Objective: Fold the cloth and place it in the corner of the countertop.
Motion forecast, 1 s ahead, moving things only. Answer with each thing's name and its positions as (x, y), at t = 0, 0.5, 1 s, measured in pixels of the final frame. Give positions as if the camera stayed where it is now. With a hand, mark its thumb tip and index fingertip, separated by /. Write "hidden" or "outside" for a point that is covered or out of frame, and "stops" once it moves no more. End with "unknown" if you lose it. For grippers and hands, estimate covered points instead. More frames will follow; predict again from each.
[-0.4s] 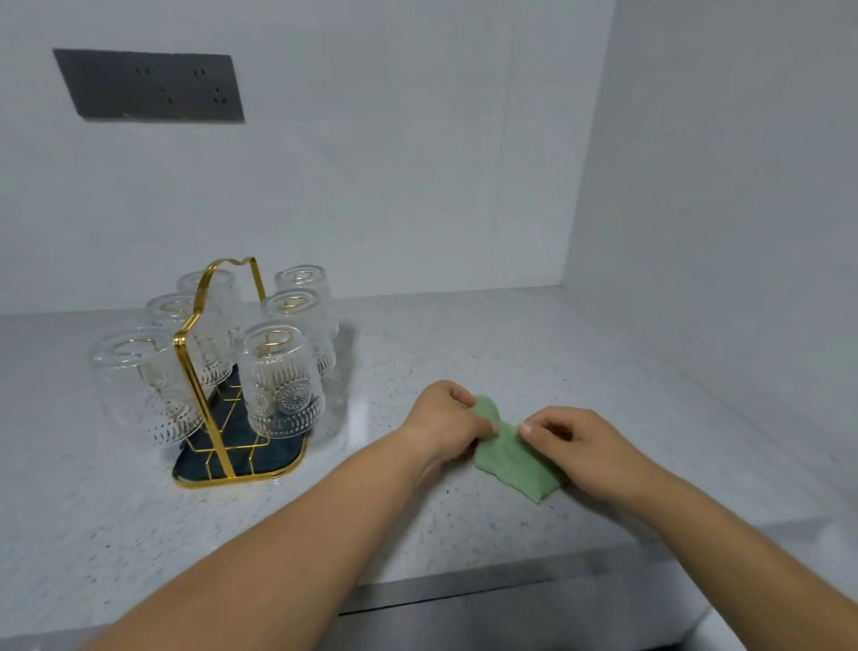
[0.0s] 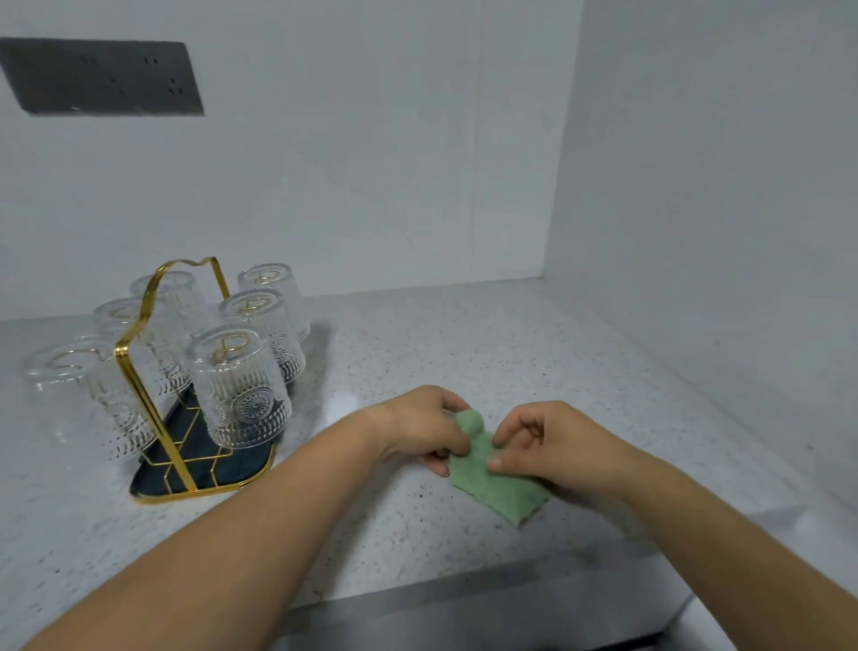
green and pink cloth: (493, 477) (556, 427) (670, 454)
left hand: (464, 450)/(474, 422) (536, 370)/(519, 372) (662, 392)/(653, 390)
right hand: (483, 468)/(494, 453) (584, 419)/(591, 417) (727, 449)/(720, 447)

